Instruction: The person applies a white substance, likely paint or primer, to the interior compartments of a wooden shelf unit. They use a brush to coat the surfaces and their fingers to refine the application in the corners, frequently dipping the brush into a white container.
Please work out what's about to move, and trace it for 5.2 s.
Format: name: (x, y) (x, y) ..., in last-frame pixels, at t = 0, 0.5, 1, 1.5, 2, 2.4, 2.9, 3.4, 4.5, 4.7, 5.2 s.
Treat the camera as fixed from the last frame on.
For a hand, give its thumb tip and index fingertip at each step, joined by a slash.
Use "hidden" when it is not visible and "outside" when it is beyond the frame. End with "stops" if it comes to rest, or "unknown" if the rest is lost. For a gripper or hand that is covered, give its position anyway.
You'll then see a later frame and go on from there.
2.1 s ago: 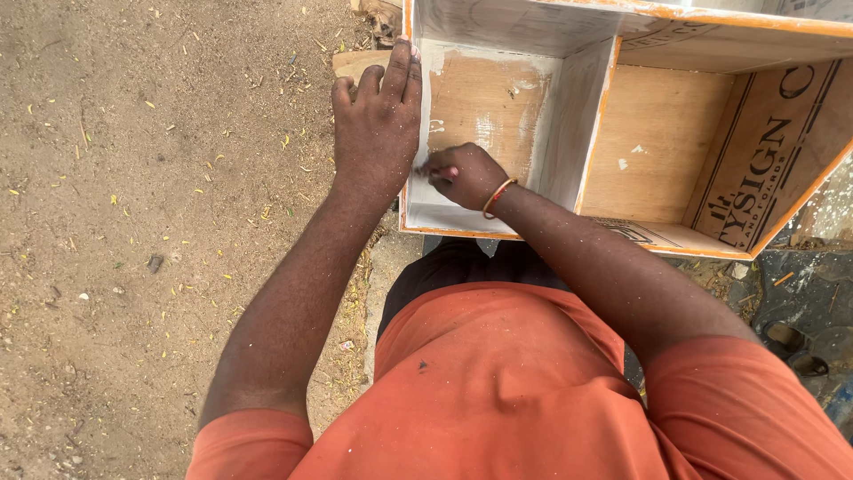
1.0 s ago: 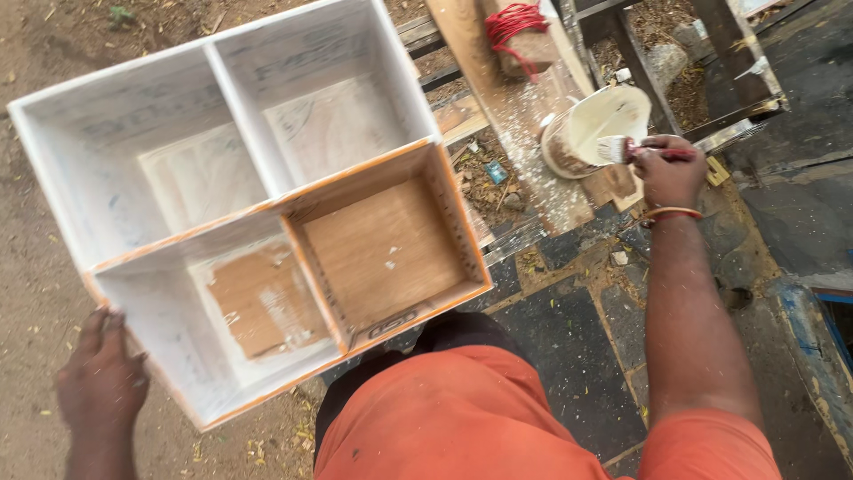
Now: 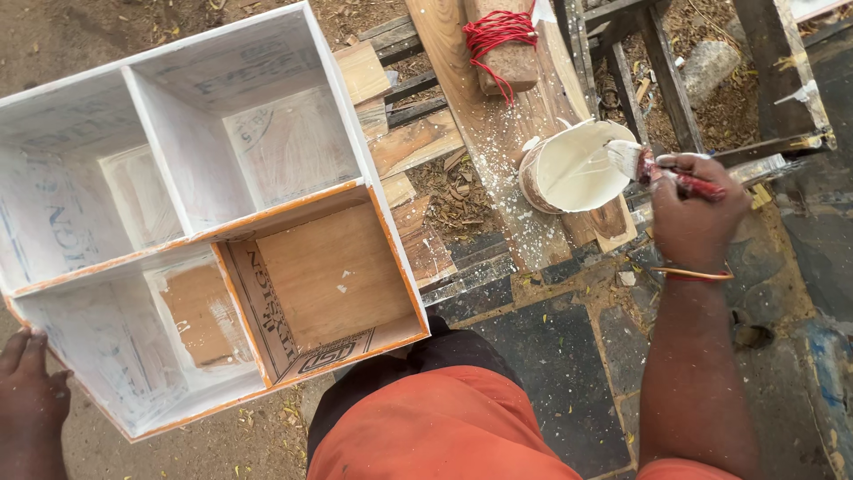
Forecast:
paintbrush with red handle: (658, 172) (561, 233) (461, 296) (200, 359) (208, 356) (155, 321) (165, 335) (220, 290) (231, 291) (233, 286) (220, 306)
left hand: (65, 372)/(36, 338) (89, 388)/(64, 349) (60, 388)/(28, 351) (66, 373)/(62, 347) (73, 369)/(63, 340) (77, 371)/(70, 344) (79, 369)/(75, 340) (82, 369)/(76, 337) (72, 373)/(62, 341) (72, 373)/(59, 341) (82, 369)/(71, 338)

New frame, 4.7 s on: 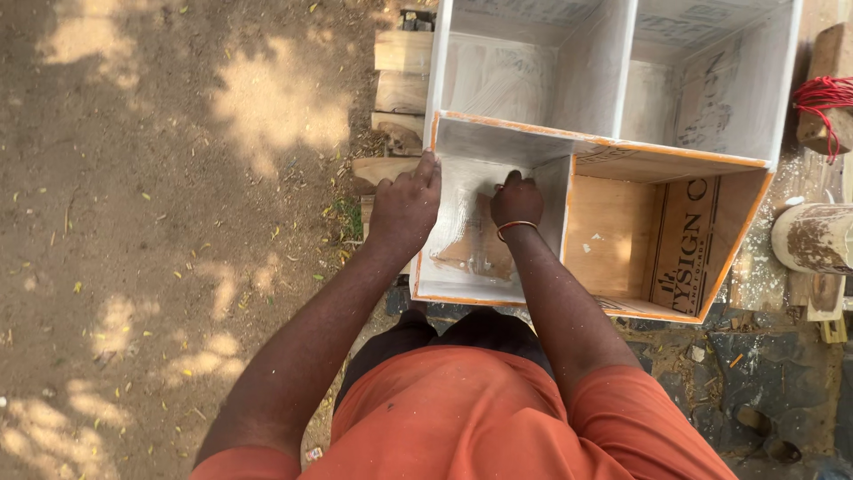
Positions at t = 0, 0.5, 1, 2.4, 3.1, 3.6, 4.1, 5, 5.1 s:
paintbrush with red handle: (500, 187) (497, 200) (504, 198) (499, 277) (512, 280) (517, 280) (509, 228) (509, 256) (513, 230)
right hand: (497, 191)/(508, 188) (499, 199)/(501, 193) (499, 206)/(497, 198) (509, 275)/(511, 280) (526, 275)/(530, 279) (523, 273)/(529, 281) (516, 238)/(511, 239) (517, 252)/(514, 261) (520, 228)/(517, 240)

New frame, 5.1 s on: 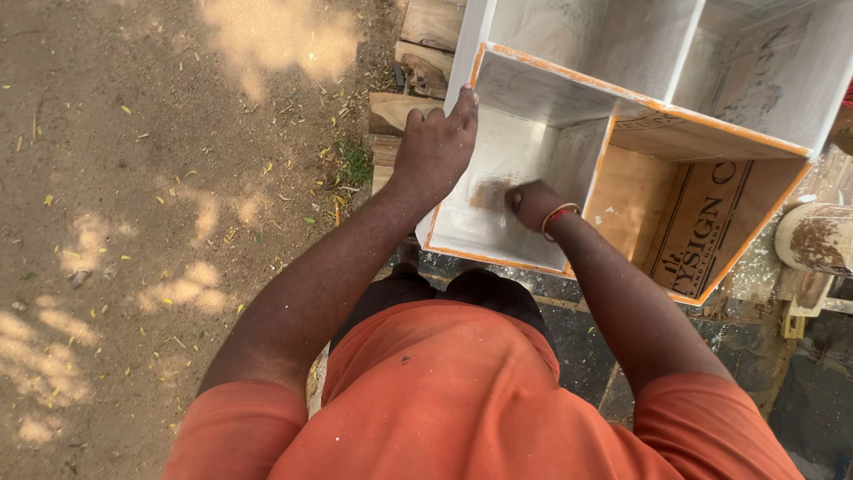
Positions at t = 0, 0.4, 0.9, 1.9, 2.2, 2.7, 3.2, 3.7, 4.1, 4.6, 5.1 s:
paintbrush with red handle: (514, 199) (520, 201) (539, 155) (502, 208) (514, 162) (506, 170) (488, 216) (476, 236) (527, 155) (465, 137) (505, 162)
right hand: (522, 198)/(517, 209) (525, 199)/(518, 207) (539, 165)/(530, 167) (501, 212)/(499, 216) (512, 180)/(506, 175) (508, 170)/(499, 167) (493, 218)/(489, 221) (481, 232)/(478, 234) (526, 160)/(520, 157) (467, 141)/(467, 131) (501, 168)/(514, 175)

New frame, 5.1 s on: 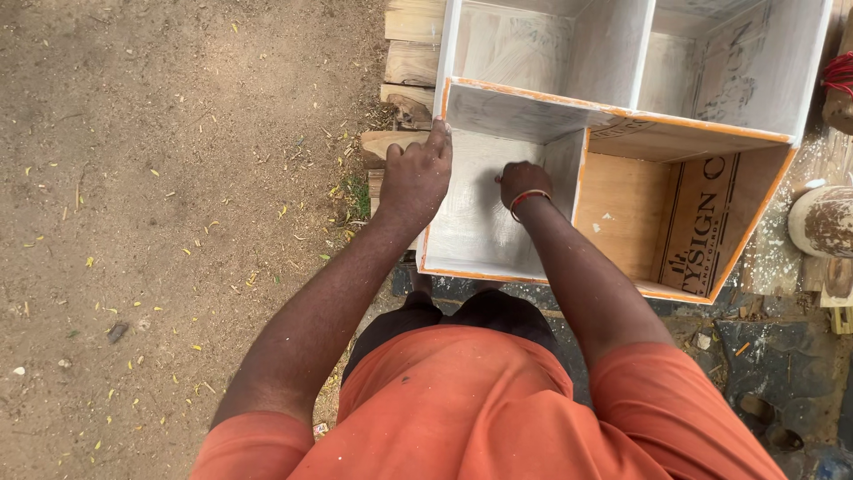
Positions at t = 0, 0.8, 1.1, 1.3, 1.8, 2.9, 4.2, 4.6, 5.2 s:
paintbrush with red handle: (500, 177) (442, 202) (457, 143) (433, 213) (433, 229) (495, 158) hidden outside (743, 204)
left hand: (421, 170)/(441, 130) (417, 170)/(435, 136) (414, 172)/(431, 135) (411, 169)/(427, 134) (411, 159)/(425, 128) (416, 91)/(415, 125) (433, 117)/(431, 102) unknown
right hand: (497, 183)/(511, 189) (436, 202)/(441, 205) (448, 149)/(450, 151) (428, 213)/(432, 215) (443, 233)/(436, 231) (518, 170)/(499, 165) unknown

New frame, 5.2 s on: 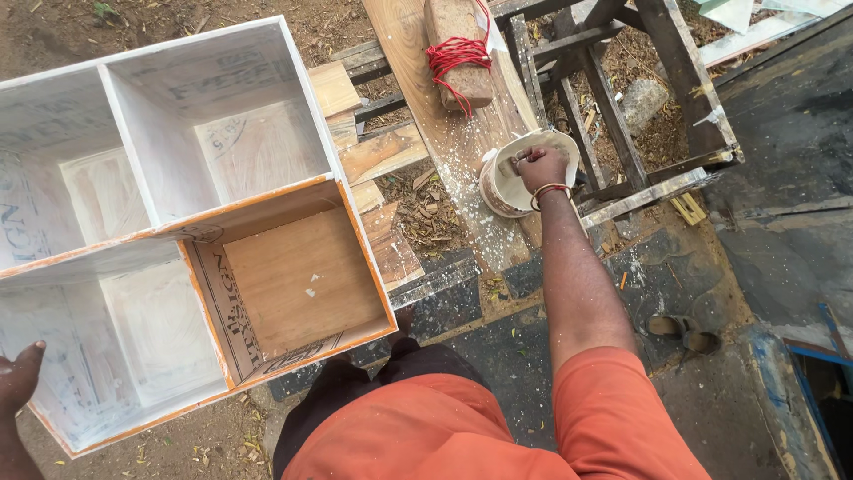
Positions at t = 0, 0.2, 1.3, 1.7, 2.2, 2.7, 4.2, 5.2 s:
paintbrush with red handle: (521, 161) (527, 160) (580, 217) (485, 257) (263, 307) (252, 305) (254, 308) (260, 343)
left hand: (50, 320)/(26, 354) (53, 323)/(34, 353) (38, 363)/outside (27, 382)/outside (25, 401)/outside (33, 400)/outside (31, 396)/outside (29, 405)/outside
right hand: (525, 161)/(523, 159) (528, 163)/(527, 158) (599, 220)/(594, 212) (505, 264)/(504, 262) (263, 302)/(262, 298) (245, 310)/(245, 307) (254, 306)/(250, 304) (259, 351)/(251, 348)

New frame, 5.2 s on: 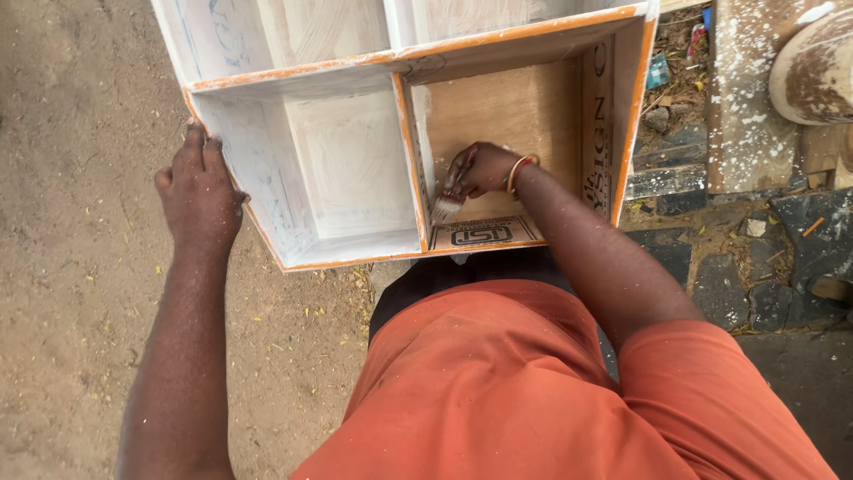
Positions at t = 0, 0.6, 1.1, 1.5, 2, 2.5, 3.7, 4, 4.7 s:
paintbrush with red handle: (456, 187) (455, 184) (462, 188) (461, 174) (522, 163) (553, 162) (561, 159) (559, 159) outside
left hand: (243, 197)/(209, 135) (244, 196)/(209, 138) (246, 198)/(205, 135) (238, 156)/(212, 130) (214, 143)/(201, 126) (240, 165)/(214, 119) (252, 165)/(222, 118) (251, 166)/(221, 113) (253, 184)/(217, 120)
right hand: (455, 195)/(445, 190) (456, 191)/(450, 183) (470, 188)/(460, 185) (462, 188)/(469, 188) (529, 186)/(542, 180) (547, 168)/(558, 170) (571, 181)/(580, 175) (569, 172)/(574, 174) outside

